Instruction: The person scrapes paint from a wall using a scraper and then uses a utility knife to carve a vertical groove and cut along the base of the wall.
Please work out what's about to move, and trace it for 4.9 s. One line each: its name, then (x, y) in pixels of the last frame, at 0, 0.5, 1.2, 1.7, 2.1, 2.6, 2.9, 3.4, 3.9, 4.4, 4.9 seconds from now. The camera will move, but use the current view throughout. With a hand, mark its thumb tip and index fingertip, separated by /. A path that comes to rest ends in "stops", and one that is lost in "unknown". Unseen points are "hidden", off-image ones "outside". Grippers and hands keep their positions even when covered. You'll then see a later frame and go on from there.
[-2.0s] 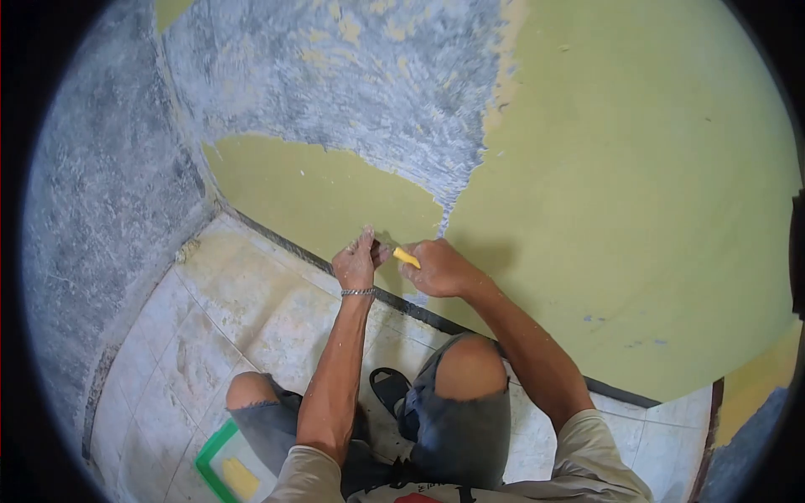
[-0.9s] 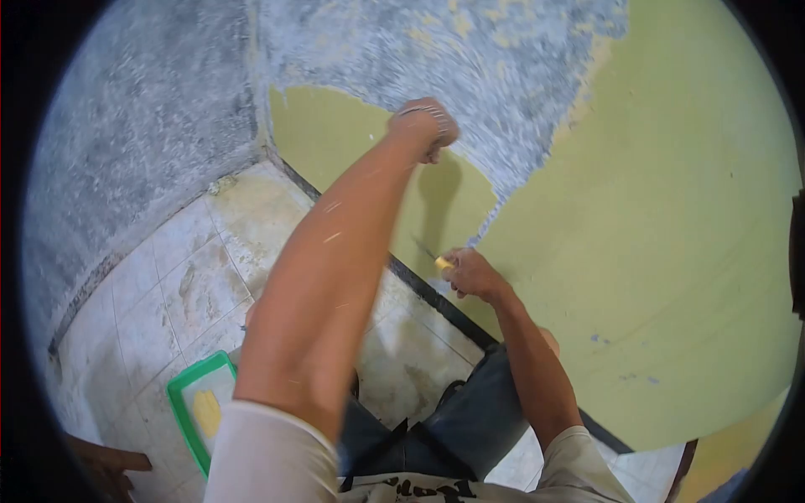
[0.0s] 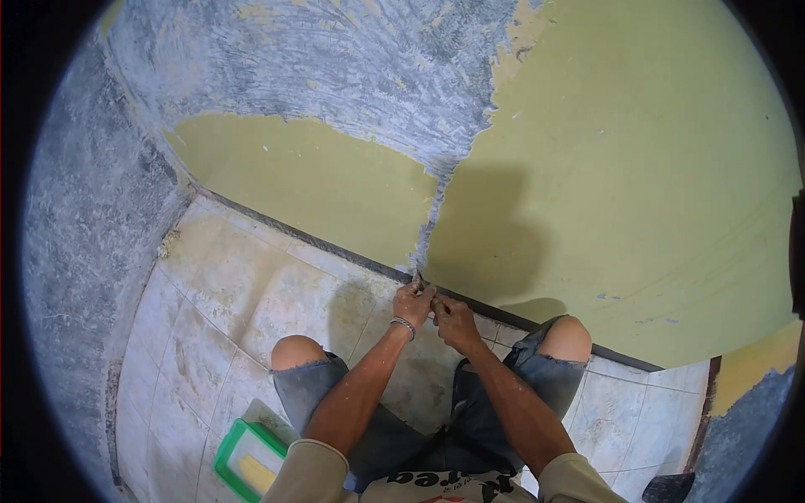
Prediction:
yellow-handled metal scraper: (426, 292) (424, 280) (420, 282) (412, 282) (419, 285) (418, 285) (412, 282) (433, 273) (418, 269) (410, 274) (410, 276)
left hand: (432, 286)/(432, 285) (423, 277)/(421, 283) (421, 280)/(418, 284) (415, 280)/(414, 283) (418, 280)/(419, 289) (424, 283)/(424, 288) (418, 277)/(416, 280) (439, 269)/(439, 273) (426, 273)/(425, 282) (416, 274)/(418, 280) (416, 282)/(415, 287)
right hand: (435, 304)/(429, 304) (429, 287)/(428, 287) (421, 289)/(423, 293) (413, 285)/(416, 289) (421, 290)/(423, 291) (423, 287)/(424, 292) (416, 285)/(418, 288) (444, 284)/(436, 293) (428, 281)/(428, 287) (416, 285)/(418, 285) (414, 287)/(415, 286)

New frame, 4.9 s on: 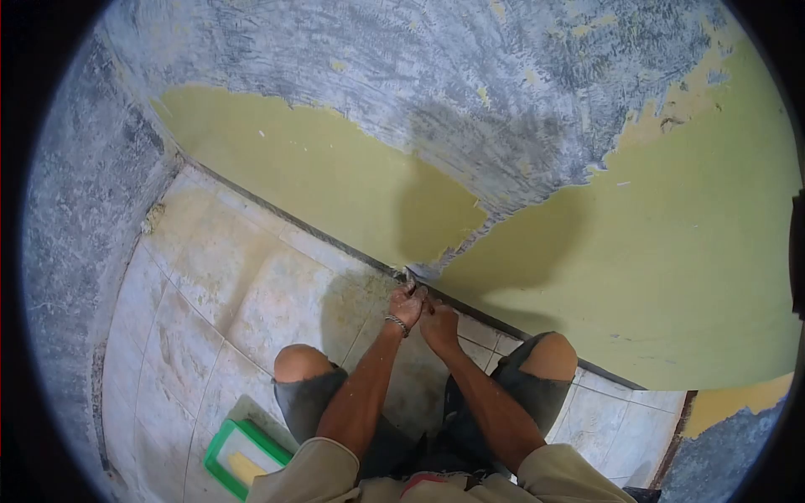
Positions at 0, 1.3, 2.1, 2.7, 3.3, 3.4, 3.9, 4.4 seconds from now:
yellow-handled metal scraper: (420, 289) (457, 305) (444, 294) (444, 287) (443, 293) (445, 296) (438, 302) (440, 295)
left hand: (426, 296)/(425, 302) (459, 298)/(456, 292) (455, 289)/(439, 289) (429, 269)/(437, 273) (427, 269)/(442, 276) (440, 281)/(445, 290) (427, 274)/(438, 281) (430, 275)/(434, 282)
right hand: (425, 303)/(425, 299) (465, 319)/(454, 321) (456, 311)/(446, 311) (456, 309)/(452, 304) (452, 304)/(448, 307) (452, 318)/(449, 318) (446, 325)/(450, 313) (446, 311)/(450, 311)

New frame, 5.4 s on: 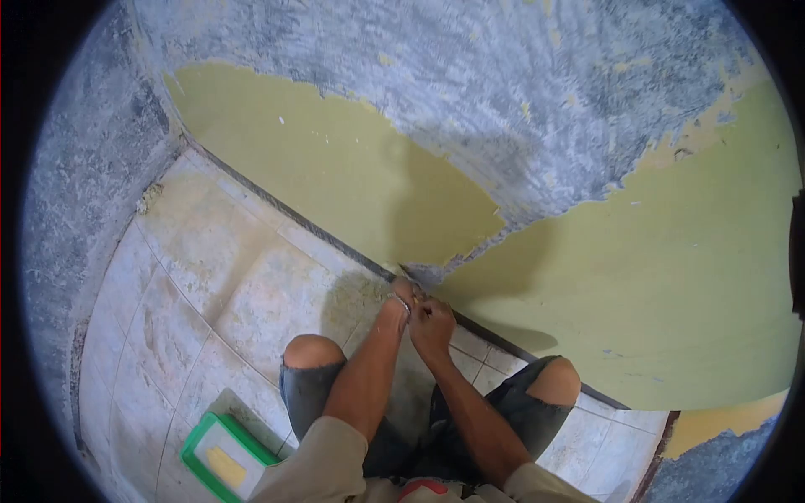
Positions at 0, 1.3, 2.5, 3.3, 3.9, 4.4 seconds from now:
yellow-handled metal scraper: (415, 292) (414, 306) (414, 305) (408, 306) (405, 303) (413, 310)
left hand: (415, 272)/(422, 280) (425, 297)/(425, 300) (409, 287)/(414, 292) (403, 290)/(408, 294) stops
right hand: (422, 305)/(425, 308) (417, 330)/(419, 325) (416, 313)/(420, 319) (407, 306)/(413, 313) (403, 306)/(408, 309) (414, 317)/(420, 309)

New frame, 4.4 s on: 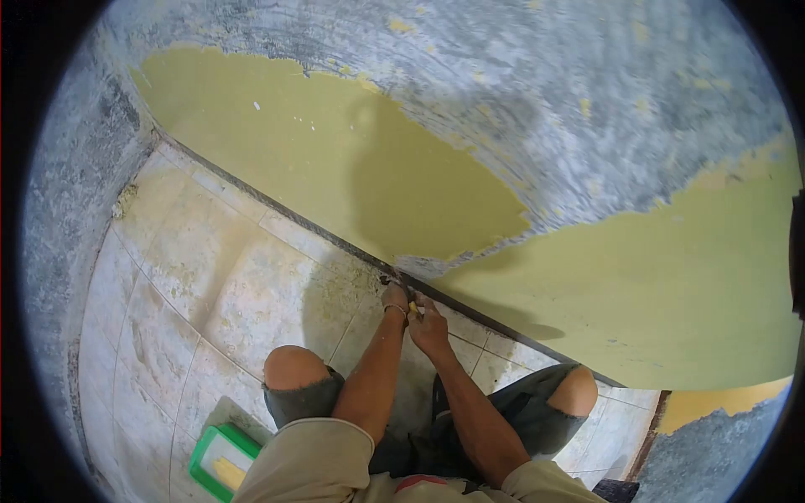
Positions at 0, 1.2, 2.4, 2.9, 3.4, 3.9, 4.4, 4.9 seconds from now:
yellow-handled metal scraper: (411, 302) (406, 295) (460, 323) hidden hidden hidden (486, 438) (421, 324)
left hand: (398, 279)/(402, 287) (410, 293)/(410, 298) (377, 261)/(370, 272) (364, 286)/(356, 290) (345, 248)/(344, 253) (337, 248)/(337, 252) (336, 257)/(334, 259) (422, 314)/(412, 314)
right hand: (414, 312)/(420, 302) (406, 308)/(412, 298) (482, 332)/(485, 331) (432, 402)/(431, 394) (415, 467)/(421, 465) (416, 479)/(428, 476) (479, 447)/(490, 446) (427, 342)/(431, 324)

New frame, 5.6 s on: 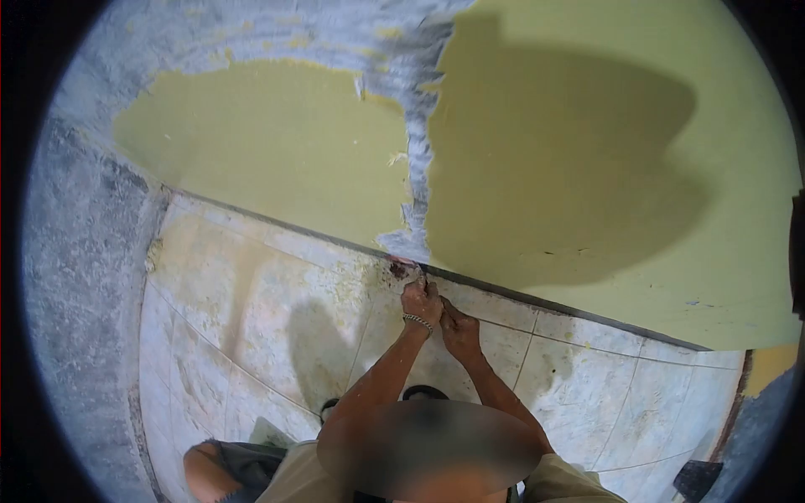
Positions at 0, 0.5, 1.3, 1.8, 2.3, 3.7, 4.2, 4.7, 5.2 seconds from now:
yellow-handled metal scraper: (434, 294) (428, 287) (431, 293) (421, 289) (428, 290) (400, 283) (402, 288) (403, 279) (398, 280)
left hand: (433, 286)/(426, 277) (426, 286)/(421, 289) (426, 281)/(424, 286) (411, 275)/(408, 276) (423, 280)/(422, 283) (406, 271)/(414, 283) (398, 280)/(404, 286) (399, 271)/(403, 281) (398, 271)/(404, 280)
right hand: (445, 315)/(444, 298) (438, 308)/(438, 295) (443, 313)/(443, 300) (429, 306)/(431, 295) (440, 304)/(440, 293) (386, 292)/(395, 278) (399, 303)/(406, 293) (398, 292)/(402, 281) (384, 288)/(391, 279)

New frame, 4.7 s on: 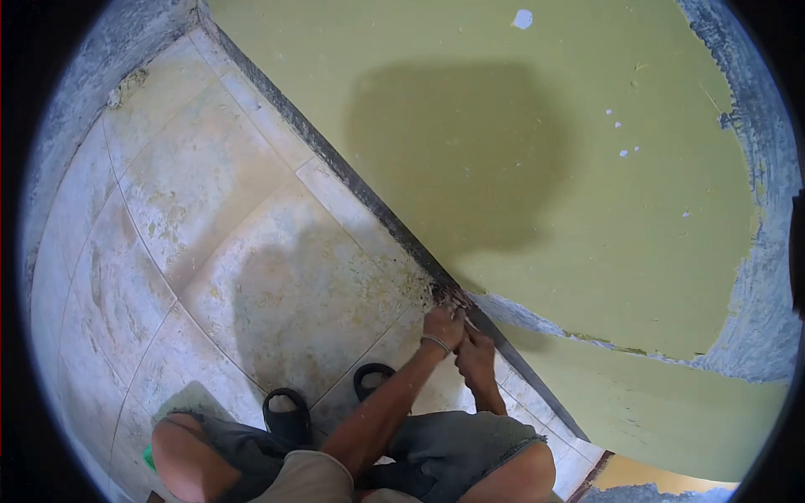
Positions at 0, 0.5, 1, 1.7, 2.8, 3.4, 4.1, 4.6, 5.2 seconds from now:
yellow-handled metal scraper: (464, 319) (461, 319) (454, 318) (459, 314) (449, 305) (460, 308) stops
left hand: (464, 310)/(455, 316) (463, 310)/(456, 315) (461, 305)/(457, 312) (469, 311)/(464, 314) (461, 309)/(459, 309) (476, 303)/(478, 315) (474, 308)/(470, 306) (476, 316)/(473, 320) (480, 313)/(475, 316)
right hand: (463, 334)/(462, 320) (456, 327)/(456, 315) (455, 327)/(448, 322) (462, 332)/(461, 319) (449, 339)/(452, 325) (466, 336)/(456, 345) (461, 331)/(451, 336) (463, 330)/(451, 339) (469, 336)/(459, 346)

